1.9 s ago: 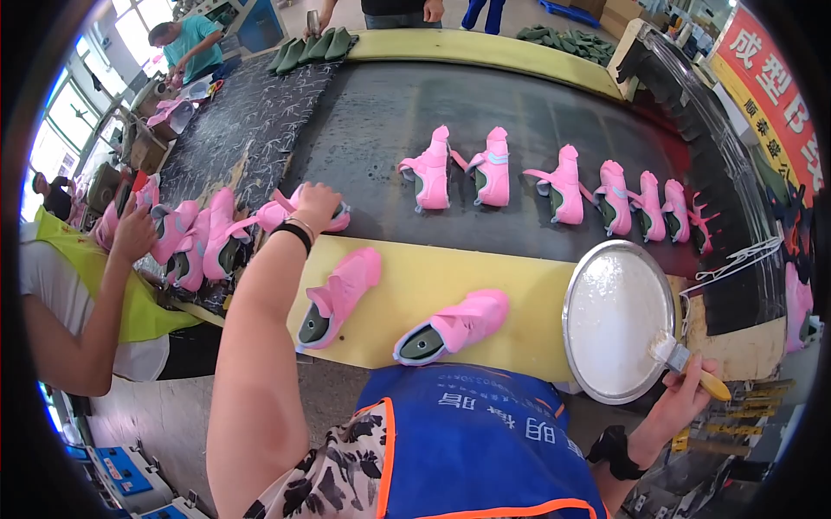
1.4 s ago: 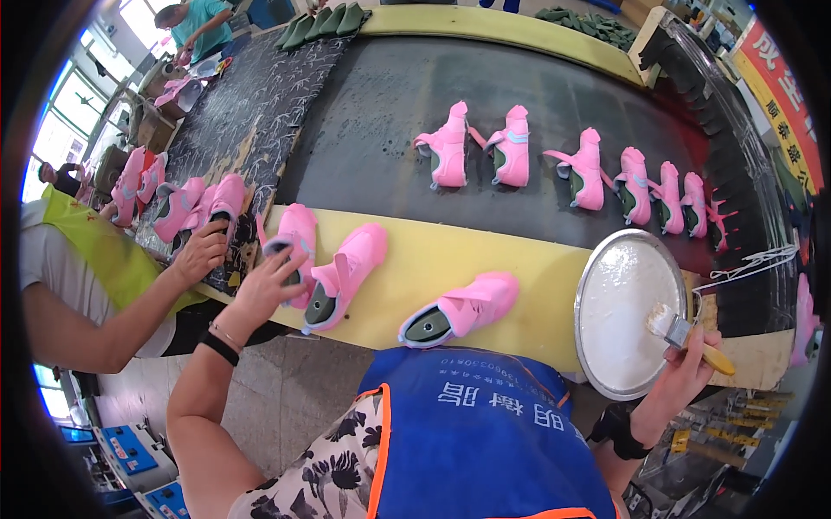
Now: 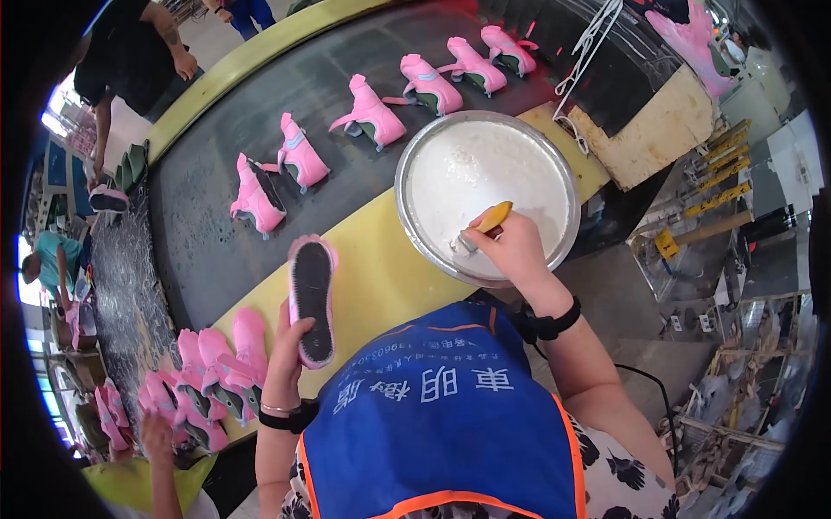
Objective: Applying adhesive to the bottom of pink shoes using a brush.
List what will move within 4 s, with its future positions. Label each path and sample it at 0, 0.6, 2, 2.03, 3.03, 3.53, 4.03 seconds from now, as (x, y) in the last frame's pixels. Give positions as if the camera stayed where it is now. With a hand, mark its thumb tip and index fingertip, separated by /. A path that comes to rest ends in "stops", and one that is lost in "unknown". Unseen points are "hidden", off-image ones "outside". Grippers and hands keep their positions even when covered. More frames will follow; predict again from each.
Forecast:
yellow-handled glue brush: (483, 226) (519, 205) (500, 202) (499, 202) (470, 235) (492, 173) (449, 266)
pink shoe: (312, 300) (397, 284) (402, 272) (399, 272) (382, 252) (383, 270) (376, 297)
left hand: (312, 323)/(297, 293) (368, 300)/(391, 263) (376, 299)/(392, 247) (374, 300)/(389, 246) (366, 291)/(361, 228) (359, 310)/(364, 240) (352, 311)/(381, 270)
right hand: (469, 231)/(479, 224) (506, 205)/(515, 200) (486, 193)/(496, 200) (486, 193)/(496, 202) (440, 226)/(461, 237) (466, 168)/(481, 186) (425, 283)/(423, 264)

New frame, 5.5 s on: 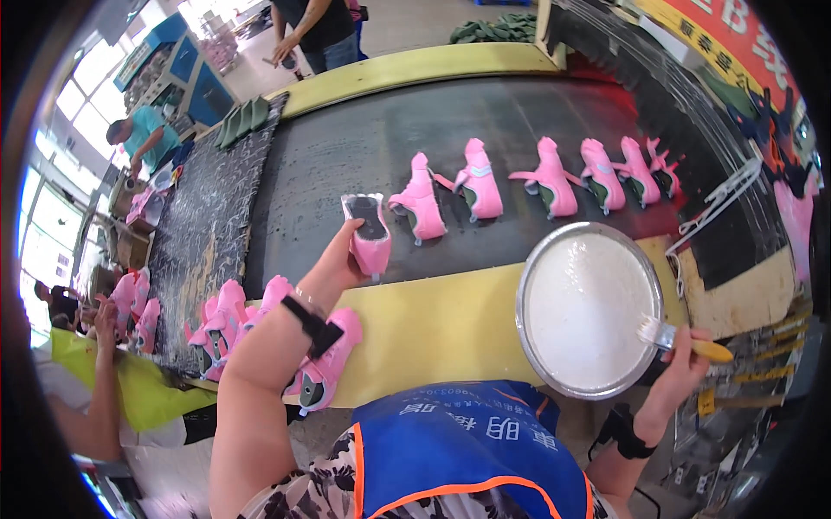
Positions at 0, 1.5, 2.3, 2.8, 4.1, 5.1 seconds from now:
yellow-handled glue brush: (682, 343) (673, 334) (624, 334) (624, 332) (605, 330) (598, 329)
pink shoe: (367, 234) (363, 208) stops
pink shoe: (327, 362) (395, 353) (410, 314) (510, 357) (521, 358) (509, 332)
left hand: (362, 222)/(376, 229) (397, 342)/(398, 327) (382, 346)/(382, 305) (456, 367)/(477, 330) (464, 377)/(490, 323) (463, 362)/(472, 295)
right hand: (684, 328)/(683, 337) (685, 319)/(683, 317) (607, 329)/(617, 327) (613, 331)/(623, 327) (595, 318)/(602, 326) (583, 315)/(587, 331)

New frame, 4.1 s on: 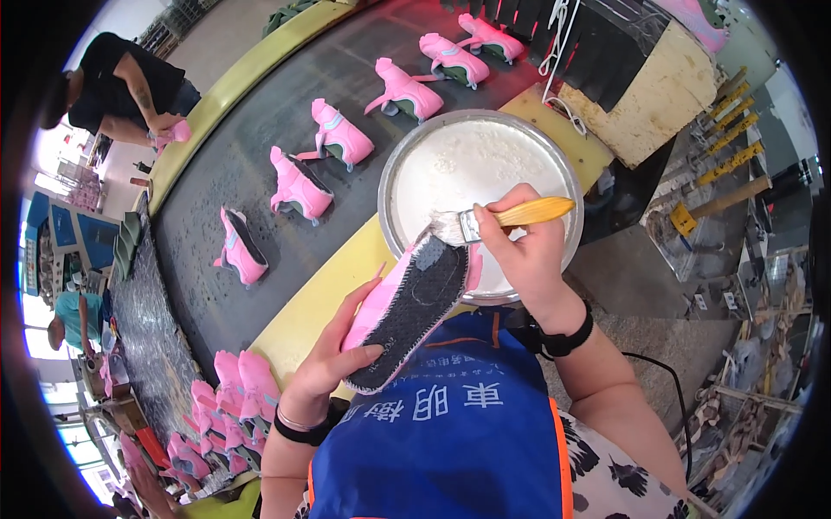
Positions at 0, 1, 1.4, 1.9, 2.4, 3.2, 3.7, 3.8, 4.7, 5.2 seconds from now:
yellow-handled glue brush: (501, 218) (487, 224) (461, 272) (483, 218) (455, 230) (465, 199) (548, 199) (573, 192) (563, 185) (579, 187)
pink shoe: (410, 309) (387, 283) (379, 284) (383, 303) (381, 306) (374, 318) (289, 290) (258, 301) (231, 263) (235, 265)
left hand: (379, 355)/(383, 282) (372, 340)/(349, 267) (364, 342)/(343, 270) (355, 364)/(351, 284) (363, 359)/(347, 286) (348, 375)/(344, 298) (280, 337)/(282, 296) (256, 327)/(261, 303) (256, 279)/(230, 282) (215, 330)/(205, 341)
right hand: (480, 213)/(495, 216) (458, 220)/(477, 232) (435, 266)/(455, 274) (455, 207)/(475, 217) (419, 223)/(444, 235) (430, 193)/(450, 209) (538, 183)/(545, 192) (567, 174)/(571, 186) (566, 161)/(572, 178) (586, 162)/(588, 174)

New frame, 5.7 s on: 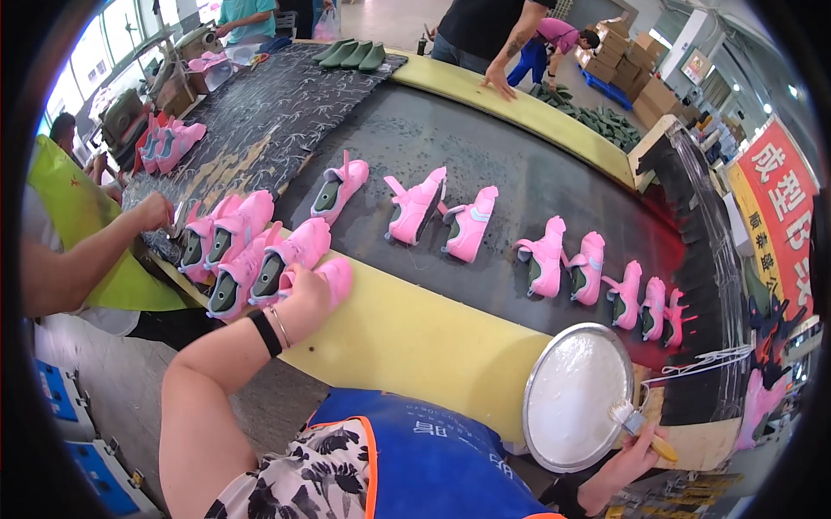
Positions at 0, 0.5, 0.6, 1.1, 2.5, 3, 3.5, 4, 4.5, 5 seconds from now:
yellow-handled glue brush: (643, 431) (628, 445) (622, 455) (575, 420) (596, 429) (595, 427) (589, 422) (581, 430) (551, 426) (610, 412)
pink shoe: (323, 285) (422, 362) (412, 348) (423, 332) (544, 419) (527, 411) (518, 403) (517, 376) (508, 374) (497, 387)
left hand: (312, 307)/(310, 292) (410, 382)/(422, 335) (403, 353)/(422, 299) (389, 351)/(402, 299) (521, 408)/(522, 396) (499, 406)/(511, 387) (484, 410)/(508, 372) (481, 390)/(508, 346) (478, 388)/(502, 347) (467, 399)/(495, 354)
right hand: (655, 428)/(649, 433) (639, 439)/(633, 445) (634, 446)/(629, 449) (569, 416)/(576, 420) (582, 423)/(594, 421) (589, 414)/(593, 419) (591, 406)/(586, 418) (580, 408)/(575, 424) (549, 408)/(548, 426) (609, 388)/(599, 408)

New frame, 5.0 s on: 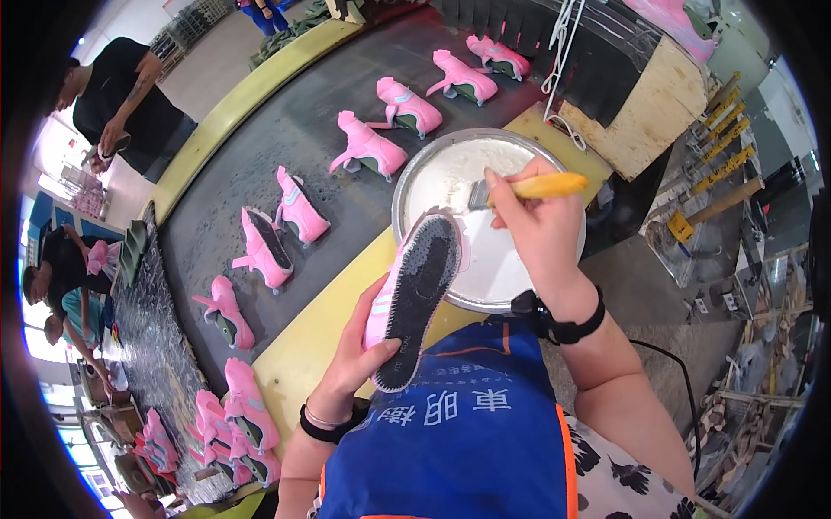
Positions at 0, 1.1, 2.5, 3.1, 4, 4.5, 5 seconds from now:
yellow-handled glue brush: (519, 191) (483, 240) (536, 225) (514, 240) (516, 224) (529, 239) (531, 241)
pink shoe: (415, 300) (381, 314) (228, 280) (234, 284) stops
pink shoe: (229, 313) (229, 313) (229, 313) (206, 308) (312, 350) stops
left hand: (401, 344)/(390, 277) (379, 352)/(371, 286) (249, 276)/(228, 283) (211, 305)/(215, 309) (326, 376)/(303, 370) (329, 363)/(297, 351) (326, 400)/(311, 395)
right hand: (484, 178)/(507, 200) (459, 230)/(481, 244) (528, 211)/(540, 224) (502, 228)/(518, 235) (526, 217)/(518, 217) (529, 231)/(527, 230) (530, 228)/(532, 232)

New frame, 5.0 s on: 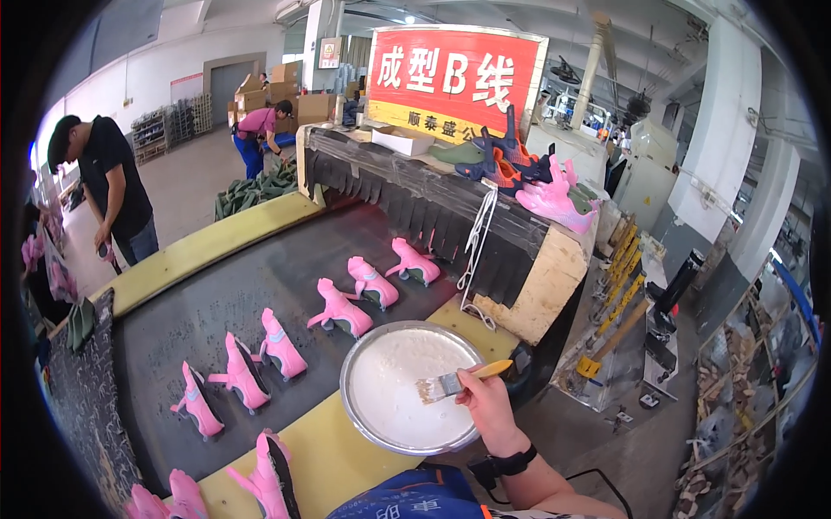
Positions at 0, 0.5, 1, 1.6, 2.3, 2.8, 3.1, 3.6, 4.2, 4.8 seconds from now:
yellow-handled glue brush: (462, 380) (454, 363) (382, 330) (377, 363) (488, 415) (488, 415) (479, 396) (442, 404) (438, 396) (423, 415)
pink shoe: (270, 477) (270, 477) (270, 477) (270, 477) (270, 477) (270, 477) (270, 477) (273, 481) (350, 481) (368, 475)
left hand: outside outside (282, 506)/(275, 501) (290, 488)/(285, 482) outside outside outside/(243, 517) (278, 503)/(271, 491) (329, 496)/(343, 483) (344, 484)/(362, 478)
right hand: (461, 371)/(462, 375) (453, 354)/(455, 355) (379, 322)/(383, 323) (371, 355)/(374, 359) (489, 404)/(488, 404) (490, 403)/(489, 402) (484, 382)/(483, 383) (430, 406)/(437, 403) (425, 398)/(433, 393) (414, 426)/(414, 418)

